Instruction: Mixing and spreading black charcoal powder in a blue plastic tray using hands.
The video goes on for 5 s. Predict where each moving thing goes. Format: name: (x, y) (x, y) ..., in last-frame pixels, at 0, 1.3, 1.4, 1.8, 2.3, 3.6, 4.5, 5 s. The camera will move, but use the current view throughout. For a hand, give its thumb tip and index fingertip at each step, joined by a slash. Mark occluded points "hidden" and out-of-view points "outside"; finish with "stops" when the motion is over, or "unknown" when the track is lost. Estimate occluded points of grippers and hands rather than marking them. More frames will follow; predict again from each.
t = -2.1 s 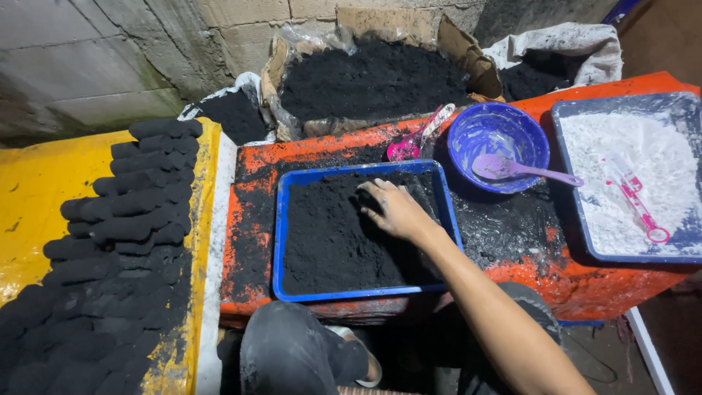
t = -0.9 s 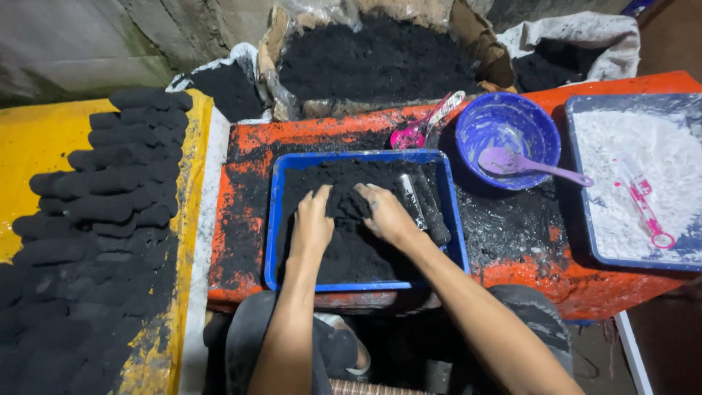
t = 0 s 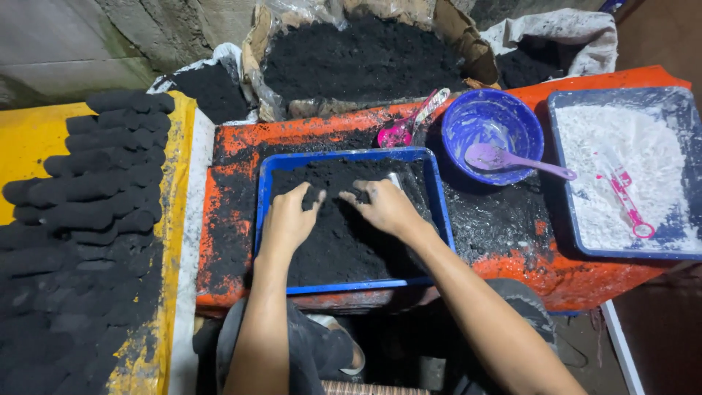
left hand: (316, 205)/(319, 206) (339, 204)/(336, 180) (331, 197)/(330, 181) (310, 192)/(311, 185) (315, 202)/(315, 189) (312, 208)/(310, 209) (332, 199)/(317, 187) (311, 181)/(309, 193)
right hand: (351, 205)/(354, 189) (342, 209)/(340, 189) (352, 208)/(350, 199) (368, 204)/(355, 185) (366, 203)/(362, 181) (360, 233)/(365, 231) (341, 240)/(332, 192) (347, 202)/(343, 193)

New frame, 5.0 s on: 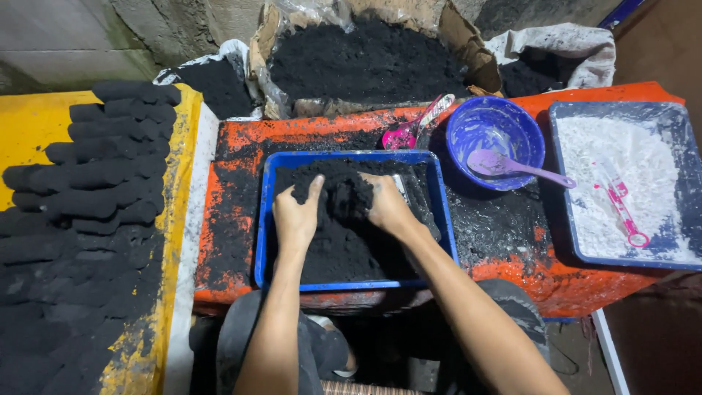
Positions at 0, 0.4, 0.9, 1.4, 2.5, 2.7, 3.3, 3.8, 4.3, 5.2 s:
left hand: (318, 177)/(315, 189) (322, 193)/(318, 197) (316, 198)/(315, 197) (340, 218)/(309, 199) (323, 203)/(316, 195) (317, 201)/(318, 206) (314, 196)/(312, 211) (322, 196)/(322, 215) (306, 186)/(309, 191) (359, 244)/(330, 191)
right hand: (352, 200)/(349, 191) (363, 206)/(353, 176) (366, 199)/(361, 181) (367, 260)/(354, 188) (367, 201)/(357, 186) (364, 200)/(360, 197) (368, 199)/(365, 188) (357, 266)/(336, 194) (344, 220)/(336, 196) (351, 196)/(348, 171)

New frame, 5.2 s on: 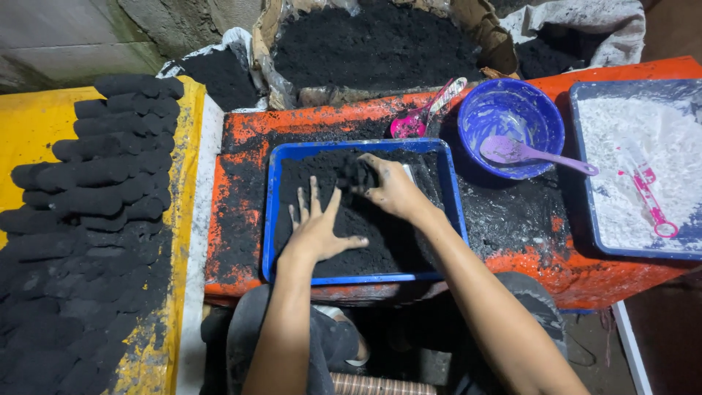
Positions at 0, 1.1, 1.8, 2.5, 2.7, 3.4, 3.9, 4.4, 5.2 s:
left hand: (367, 238)/(337, 184) (337, 195)/(309, 172) (349, 173)/(339, 166) (323, 178)/(320, 175) (321, 185)/(319, 175) (320, 189)/(318, 187) (317, 210)/(315, 196) (335, 239)/(322, 186) (324, 237)/(319, 210)
right hand: (358, 188)/(355, 162) (372, 226)/(367, 177) (347, 195)/(351, 181) (367, 183)/(365, 172) (364, 185)/(361, 167) (356, 250)/(354, 248) (353, 190)/(351, 177) (362, 240)/(341, 188) (370, 203)/(361, 184)

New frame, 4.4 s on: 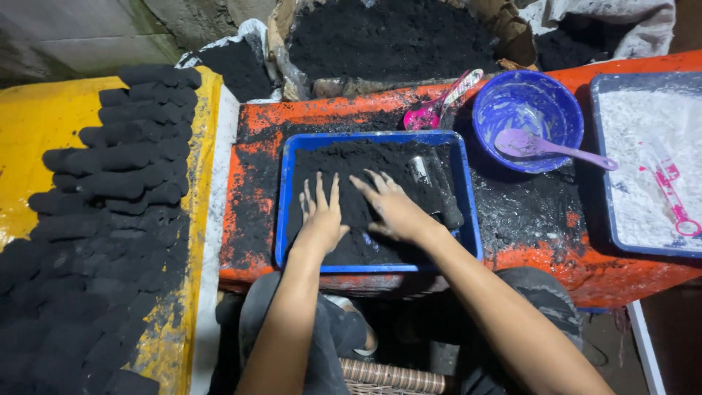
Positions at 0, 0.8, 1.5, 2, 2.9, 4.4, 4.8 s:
left hand: (347, 227)/(334, 174) (336, 224)/(331, 198) (389, 254)/(385, 231) (364, 256)/(360, 244) (324, 234)/(324, 204) (356, 224)/(342, 166) (328, 197)/(327, 172)
right hand: (373, 228)/(353, 177) (382, 192)/(373, 173) (373, 180)/(380, 178) (375, 188)/(370, 169) (349, 231)/(348, 227) (362, 191)/(363, 162) (374, 192)/(362, 169)

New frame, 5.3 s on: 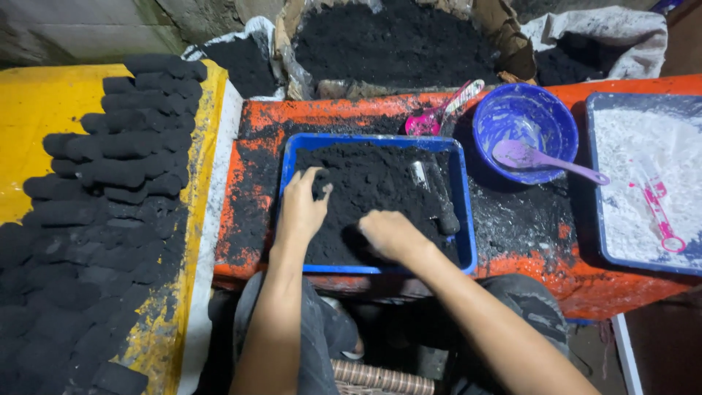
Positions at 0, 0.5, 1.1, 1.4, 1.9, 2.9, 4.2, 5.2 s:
left hand: (328, 188)/(324, 172) (360, 232)/(347, 165) (353, 204)/(332, 173) (347, 181)/(339, 163) (330, 184)/(327, 169) (351, 176)/(342, 166) (351, 208)/(359, 179) (345, 180)/(340, 176)
right hand: (369, 242)/(373, 238) (363, 192)/(361, 179) (367, 224)/(361, 169) (360, 199)/(355, 169) (379, 188)/(371, 162) (362, 199)/(362, 170) (381, 189)/(381, 162) (375, 231)/(377, 228)

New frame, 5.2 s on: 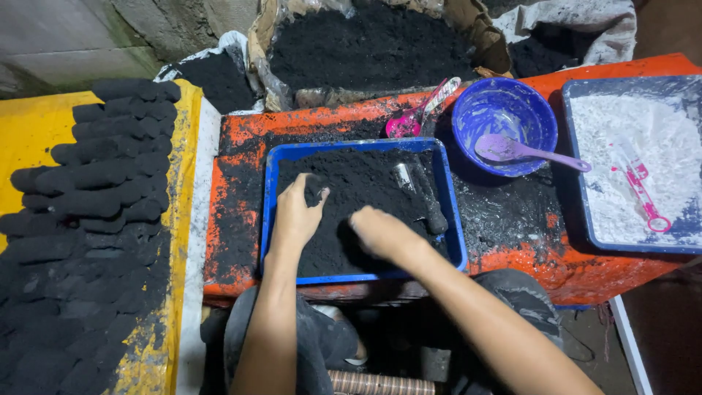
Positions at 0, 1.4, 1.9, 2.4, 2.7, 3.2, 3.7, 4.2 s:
left hand: (323, 189)/(318, 185) (327, 237)/(325, 196) (321, 207)/(320, 193) (318, 201)/(313, 192) (344, 236)/(312, 184) (312, 208)/(315, 175) (315, 196)/(318, 180) (335, 226)/(316, 189)
right hand: (360, 236)/(362, 234) (366, 251)/(360, 251) (373, 260)/(370, 254) (355, 183)/(358, 168) (357, 203)/(358, 178) (352, 210)/(342, 181) (361, 191)/(353, 164) (384, 223)/(379, 189)

